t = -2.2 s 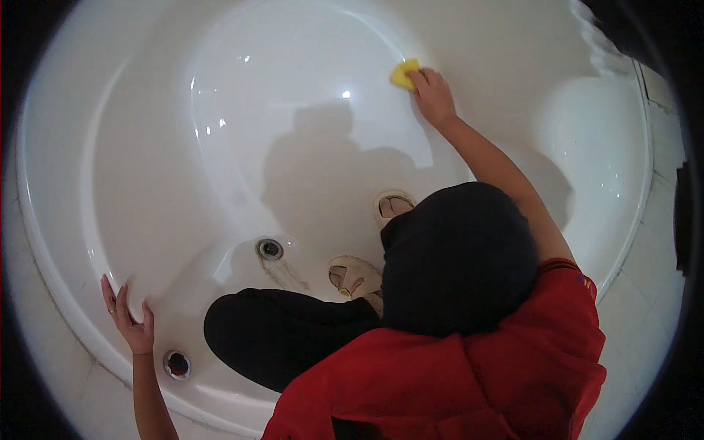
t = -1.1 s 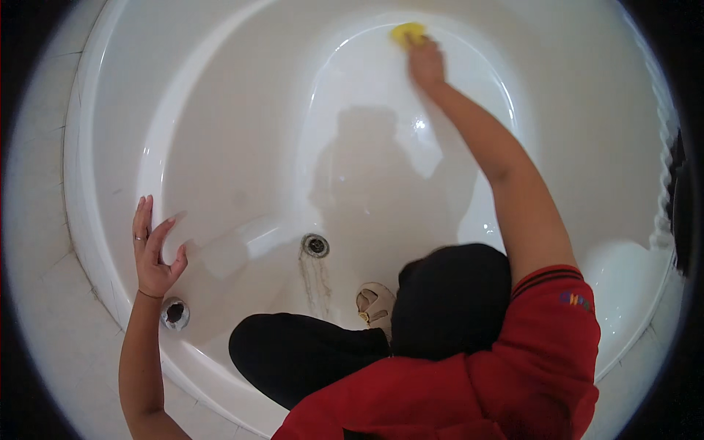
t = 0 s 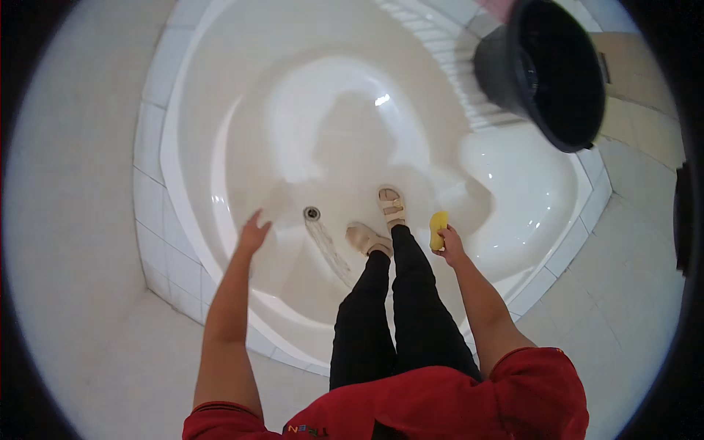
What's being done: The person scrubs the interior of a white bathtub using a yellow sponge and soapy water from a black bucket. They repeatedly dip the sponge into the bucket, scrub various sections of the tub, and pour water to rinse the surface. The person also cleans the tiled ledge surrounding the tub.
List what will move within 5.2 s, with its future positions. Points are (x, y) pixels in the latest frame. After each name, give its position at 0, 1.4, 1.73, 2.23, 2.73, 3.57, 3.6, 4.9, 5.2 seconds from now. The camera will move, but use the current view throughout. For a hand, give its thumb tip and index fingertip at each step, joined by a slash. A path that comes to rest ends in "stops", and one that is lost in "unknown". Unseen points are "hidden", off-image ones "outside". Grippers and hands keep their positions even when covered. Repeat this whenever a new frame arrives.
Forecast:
yellow sponge: (439, 230) (380, 203) (372, 205) (380, 146) (382, 197) (410, 139) (417, 153) (407, 251) (398, 269)
left hand: (270, 226)/(261, 210) (452, 124)/(469, 132) (465, 111)/(471, 116) (467, 109)/(471, 113) (476, 94)/(479, 102) (479, 93)/(483, 99) (479, 96)/(483, 102) (477, 89)/(486, 98) (476, 90)/(485, 99)
right hand: (440, 231)/(441, 224) (385, 205)/(381, 205) (377, 207)/(372, 208) (367, 147)/(379, 150) (373, 199)/(379, 200) (409, 152)/(414, 151) (413, 164)/(417, 164) (401, 242)/(407, 246) (396, 261)/(397, 265)

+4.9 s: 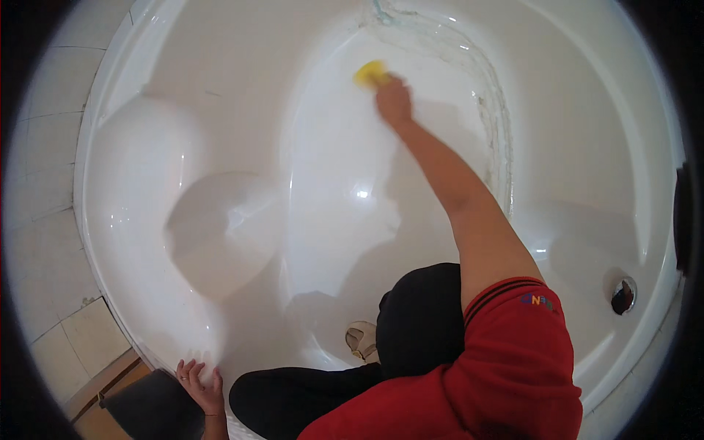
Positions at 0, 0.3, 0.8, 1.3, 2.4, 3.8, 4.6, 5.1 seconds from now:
yellow sponge: (371, 74) (397, 45) (318, 189) (359, 280) (500, 225) (385, 98) (507, 202) (488, 171)
left hand: (212, 376)/(201, 372) (213, 376)/(202, 371) (213, 374)/(201, 369) (209, 373)/(199, 367) (196, 364)/(194, 361) stops
right hand: (378, 95)/(369, 82) (398, 61)/(397, 52) (335, 168)/(326, 166) (373, 264)/(361, 265) (496, 218)/(500, 225) (402, 112)/(386, 105) (494, 216)/(501, 194) (473, 197)/(469, 184)

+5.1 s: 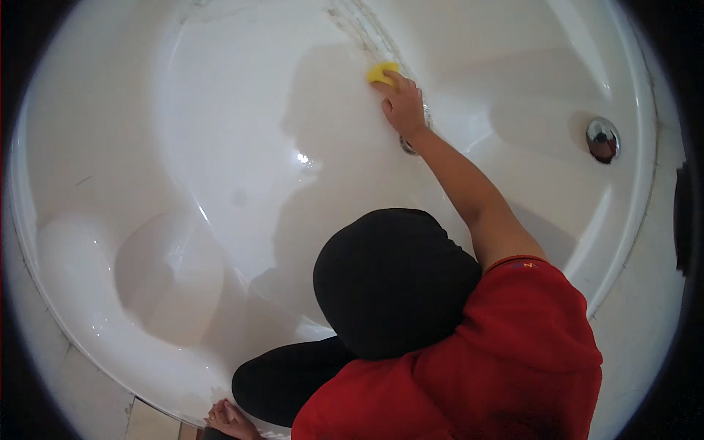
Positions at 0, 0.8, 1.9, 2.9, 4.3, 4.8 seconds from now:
yellow sponge: (383, 74) (466, 98) (406, 30) outside (243, 100) (304, 112)
right hand: (381, 107)/(368, 97) (470, 119)/(463, 112) (401, 48)/(390, 34) (271, 11)/(262, 1) (269, 117)/(254, 114) (325, 126)/(308, 123)

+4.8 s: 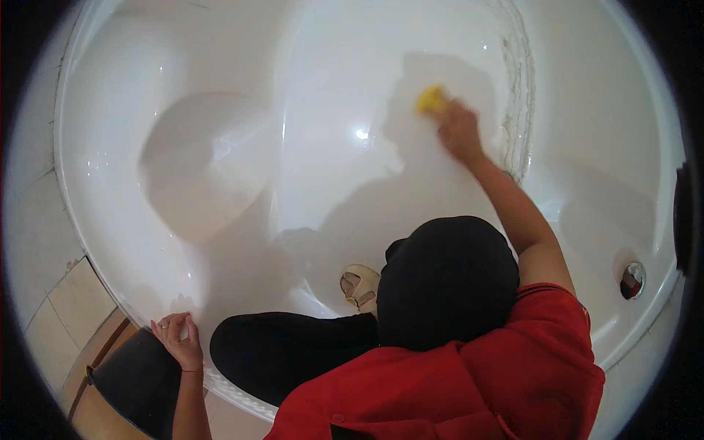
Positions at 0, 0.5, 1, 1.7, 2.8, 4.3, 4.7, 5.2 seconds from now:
yellow sponge: (431, 101) (428, 137) (521, 190) (519, 124) (393, 2) (456, 122) (466, 132) (336, 97)
right hand: (439, 125)/(429, 112) (431, 146)/(430, 126) (515, 184)/(517, 179) (509, 123)/(514, 121) (387, 24)/(380, 13) (465, 151)/(457, 136) (476, 147)/(472, 135) (369, 82)/(353, 77)

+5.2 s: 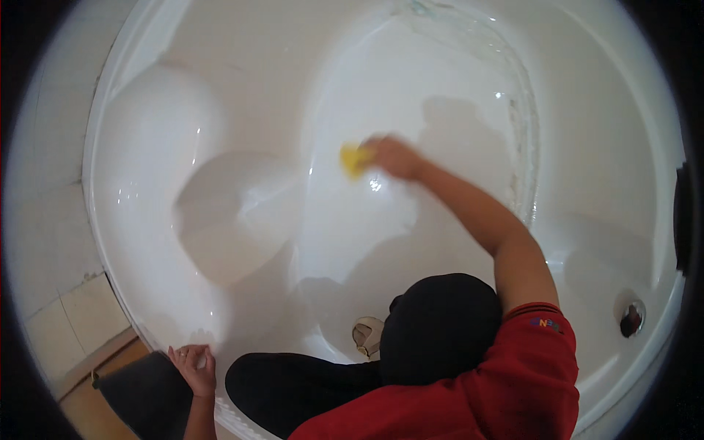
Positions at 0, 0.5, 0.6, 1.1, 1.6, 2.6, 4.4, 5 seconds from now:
yellow sponge: (355, 161) (302, 185) (314, 205) (331, 196) (322, 215) (158, 191) (170, 161) (185, 159)
left hand: (204, 350)/(204, 350) (207, 352)/(206, 351) (207, 349)/(206, 349) (207, 349)/(207, 350) (212, 348)/(210, 348) (226, 347)/(216, 343) (223, 340)/(216, 333) (228, 349)/(223, 344)
right hand: (385, 147)/(370, 142) (327, 181)/(319, 179) (330, 186)/(319, 183) (349, 193)/(339, 189) (345, 207)/(330, 218) (172, 201)/(161, 192) (185, 170)/(183, 156) (203, 157)/(181, 157)

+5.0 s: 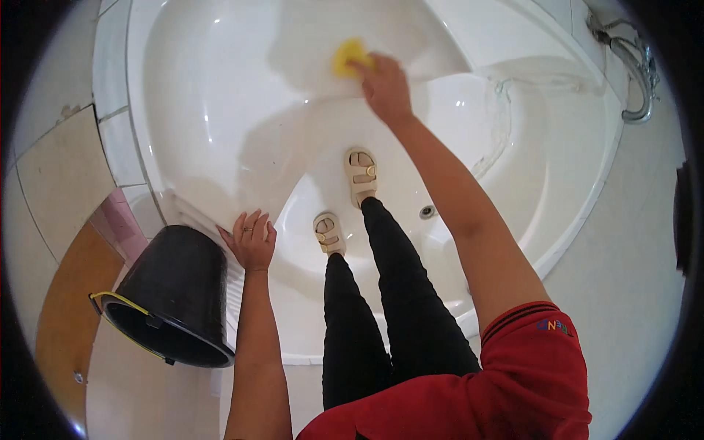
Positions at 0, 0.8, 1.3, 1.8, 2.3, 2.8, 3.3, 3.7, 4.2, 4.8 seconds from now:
yellow sponge: (352, 58) (402, 221) (412, 188) (378, 149) (347, 167) (385, 208) (302, 171) (368, 182) (405, 232) (364, 249)
left hand: (267, 222)/(267, 217) (262, 211)/(263, 206) (257, 212)/(255, 207) (256, 216)/(257, 212) (255, 214)/(256, 209) (249, 214)/(248, 209) (250, 213)/(249, 209) (252, 215)/(252, 211) (240, 210)/(237, 206) (238, 203)/(231, 197)
right hand: (372, 77)/(356, 58) (396, 223)/(406, 213) (402, 189)/(409, 184) (372, 161)/(379, 153) (354, 182)/(353, 173) (376, 218)/(384, 211) (289, 185)/(298, 169) (360, 196)/(369, 186) (392, 229)/(400, 228) (363, 255)/(368, 247)

